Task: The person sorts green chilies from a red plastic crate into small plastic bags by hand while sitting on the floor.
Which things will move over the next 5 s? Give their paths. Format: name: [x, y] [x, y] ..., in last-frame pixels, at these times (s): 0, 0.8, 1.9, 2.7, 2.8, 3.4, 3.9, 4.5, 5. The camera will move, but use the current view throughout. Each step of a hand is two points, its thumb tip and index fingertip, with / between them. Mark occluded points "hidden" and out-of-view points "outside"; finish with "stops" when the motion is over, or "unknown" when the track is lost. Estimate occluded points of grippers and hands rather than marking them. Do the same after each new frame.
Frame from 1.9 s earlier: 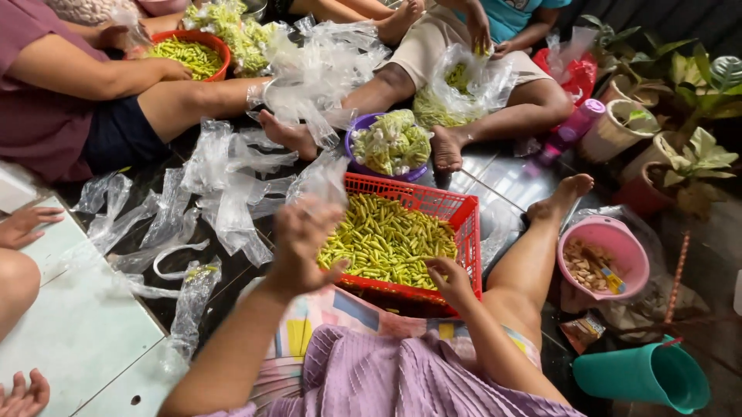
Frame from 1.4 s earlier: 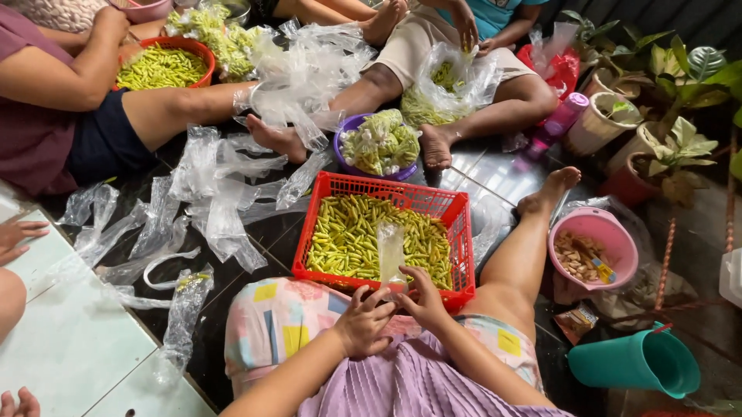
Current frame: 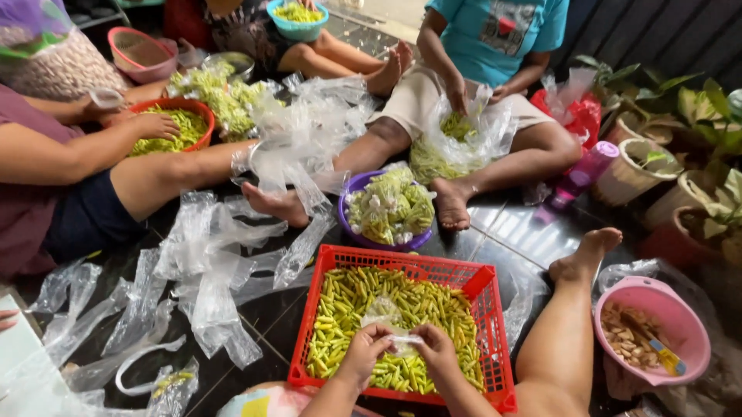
small clear plastic bag: [388, 324] [390, 316] [411, 312] [406, 325] [404, 330] [391, 304] [377, 311] [387, 325] [392, 327]
left hand: [392, 340]/[395, 335] [397, 345]/[395, 339] [392, 349]/[384, 340] [400, 346]/[399, 344] [396, 341]/[396, 340] [367, 333]/[368, 333] [372, 339]/[366, 326] [370, 331]/[365, 319] [350, 317]/[351, 320]
right hand: [409, 343]/[410, 339] [402, 346]/[404, 345] [411, 346]/[409, 340] [407, 337]/[409, 334] [402, 342]/[405, 336] [402, 342]/[404, 328] [397, 364]/[383, 344] [406, 355]/[407, 321] [443, 336]/[443, 325]

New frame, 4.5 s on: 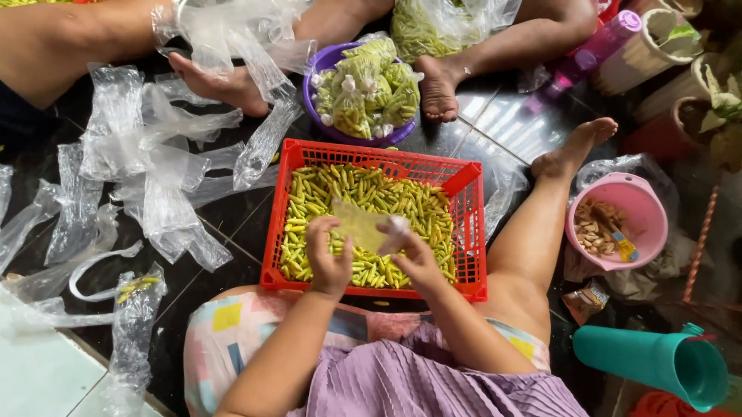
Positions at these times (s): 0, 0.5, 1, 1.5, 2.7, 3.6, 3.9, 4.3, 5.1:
small clear plastic bag: [366, 227] [371, 228] [371, 231] [368, 229] [373, 229] [304, 246] [321, 235] [264, 228] [293, 219]
left hand: [348, 234]/[342, 222] [325, 218]/[327, 222] [326, 219]/[327, 224] [306, 215]/[315, 222] [305, 216]/[314, 216] [381, 249]/[376, 218] [382, 248]/[364, 213] [290, 220]/[228, 216] [328, 224]/[251, 196]
right hand: [387, 257]/[388, 223] [424, 235]/[424, 225] [441, 242]/[421, 216] [446, 255]/[421, 206] [449, 257]/[419, 208] [351, 272]/[359, 254] [351, 277]/[367, 263] [372, 206]/[373, 184] [326, 212]/[317, 187]

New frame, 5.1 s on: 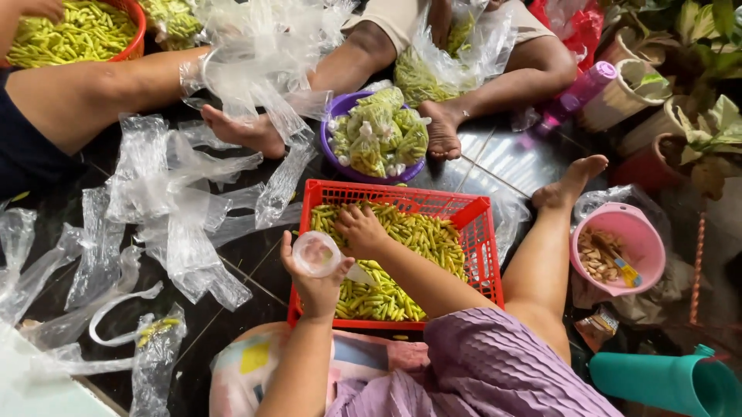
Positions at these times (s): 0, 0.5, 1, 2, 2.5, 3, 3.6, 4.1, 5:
small clear plastic bag: [321, 256] [322, 257] [333, 256] [345, 254] [349, 255] [351, 254] [356, 250] [373, 259] [373, 259]
handful of green chilies: hidden hidden hidden hidden hidden [399, 252] [416, 232] [405, 230] [386, 228]
left hand: [354, 259]/[281, 235] [340, 252]/[292, 234] [354, 254]/[303, 227] [373, 261]/[331, 227] [376, 261]/[341, 231] [378, 260]/[343, 230] [378, 261]/[345, 232] [392, 267]/[366, 237] [389, 266]/[363, 235]
right hand: [343, 248]/[334, 225] [348, 254]/[345, 230] [357, 264]/[351, 241] [369, 273]/[368, 254] [380, 277]/[369, 254] [393, 250]/[387, 237] [438, 212]/[416, 206] [429, 213]/[410, 201] [401, 230]/[392, 219]

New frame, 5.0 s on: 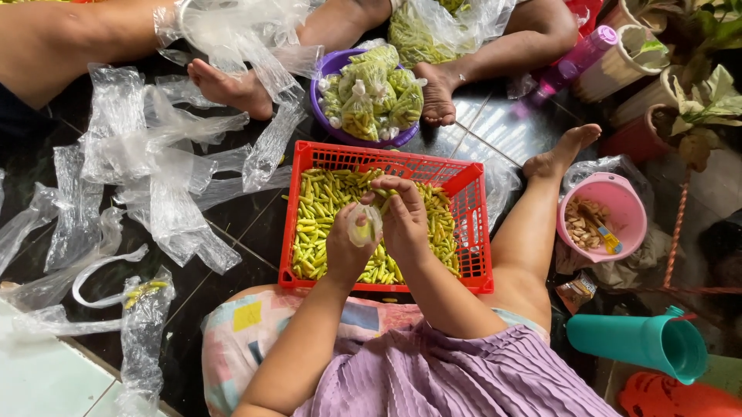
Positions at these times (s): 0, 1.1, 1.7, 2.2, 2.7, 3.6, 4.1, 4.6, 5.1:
small clear plastic bag: [364, 227] [357, 228] [338, 216] stops
left hand: [380, 234]/[354, 202] [381, 231]/[346, 202] [362, 222]/[323, 197] [366, 223]/[327, 198] stops
right hand: [394, 196]/[385, 185] [416, 250]/[346, 221] [368, 261]/[367, 208] [365, 256]/[371, 216] [367, 250]/[375, 222] [370, 251]/[379, 227] [371, 252]/[376, 231] [382, 229]/[376, 216] [396, 207]/[392, 197]

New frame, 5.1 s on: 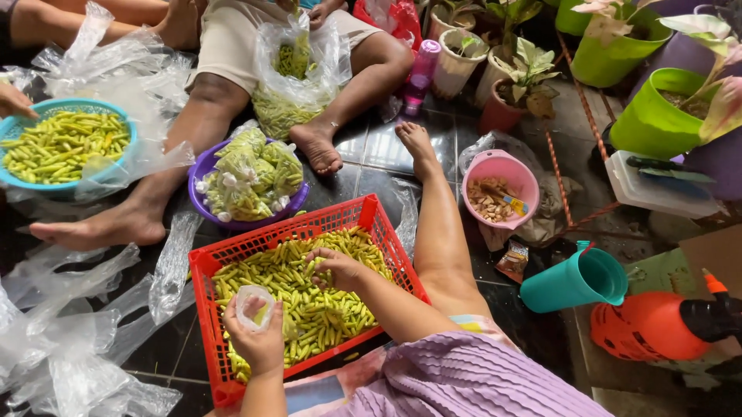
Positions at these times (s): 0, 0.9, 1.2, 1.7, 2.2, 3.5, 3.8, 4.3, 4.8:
small clear plastic bag: [254, 308] [256, 308] [256, 308] [257, 307] [261, 308] [275, 309] [275, 307] [257, 309] [253, 310]
handful of green chilies: [321, 272] [326, 267] [325, 266] [325, 269] [328, 265] [266, 287] hidden hidden hidden
left hand: [280, 303]/[238, 298] [282, 304]/[241, 298] [283, 304]/[242, 297] [284, 306]/[242, 297] [288, 304]/[242, 296] [295, 304]/[254, 290] [298, 302]/[254, 291] [284, 301]/[237, 297] [243, 320]/[235, 299]
right hand: [313, 268]/[307, 260] [319, 261]/[304, 251] [319, 262]/[312, 255] [312, 259]/[304, 258] [322, 247]/[311, 248] [286, 273]/[264, 267] [297, 307]/[254, 301] [295, 273]/[283, 277] [316, 343]/[295, 311]

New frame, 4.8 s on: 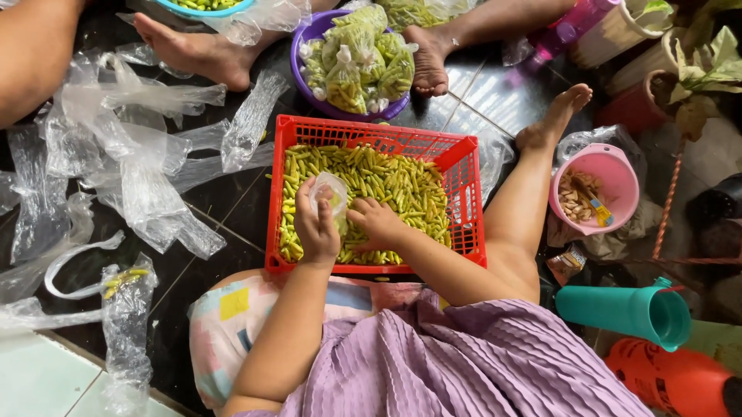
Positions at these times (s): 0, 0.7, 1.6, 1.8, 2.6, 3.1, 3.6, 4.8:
small clear plastic bag: [330, 197] [343, 208] [339, 206] [340, 202] [345, 201] [343, 199] stops
handful of green chilies: hidden hidden hidden [388, 211] [367, 174] [354, 184] hidden hidden
left hand: [321, 202]/[314, 179] [329, 214]/[326, 213] [319, 209]/[329, 198] [323, 210]/[330, 189] [333, 208]/[334, 185] [331, 209]/[332, 185] [325, 207]/[322, 183] [327, 207]/[325, 183]
right hand: [356, 251]/[348, 214] [366, 247]/[362, 225] [374, 237]/[369, 218] [380, 215]/[376, 195] [377, 155]/[371, 147] [380, 172]/[361, 161] [365, 220]/[369, 179] [376, 259]/[371, 227]

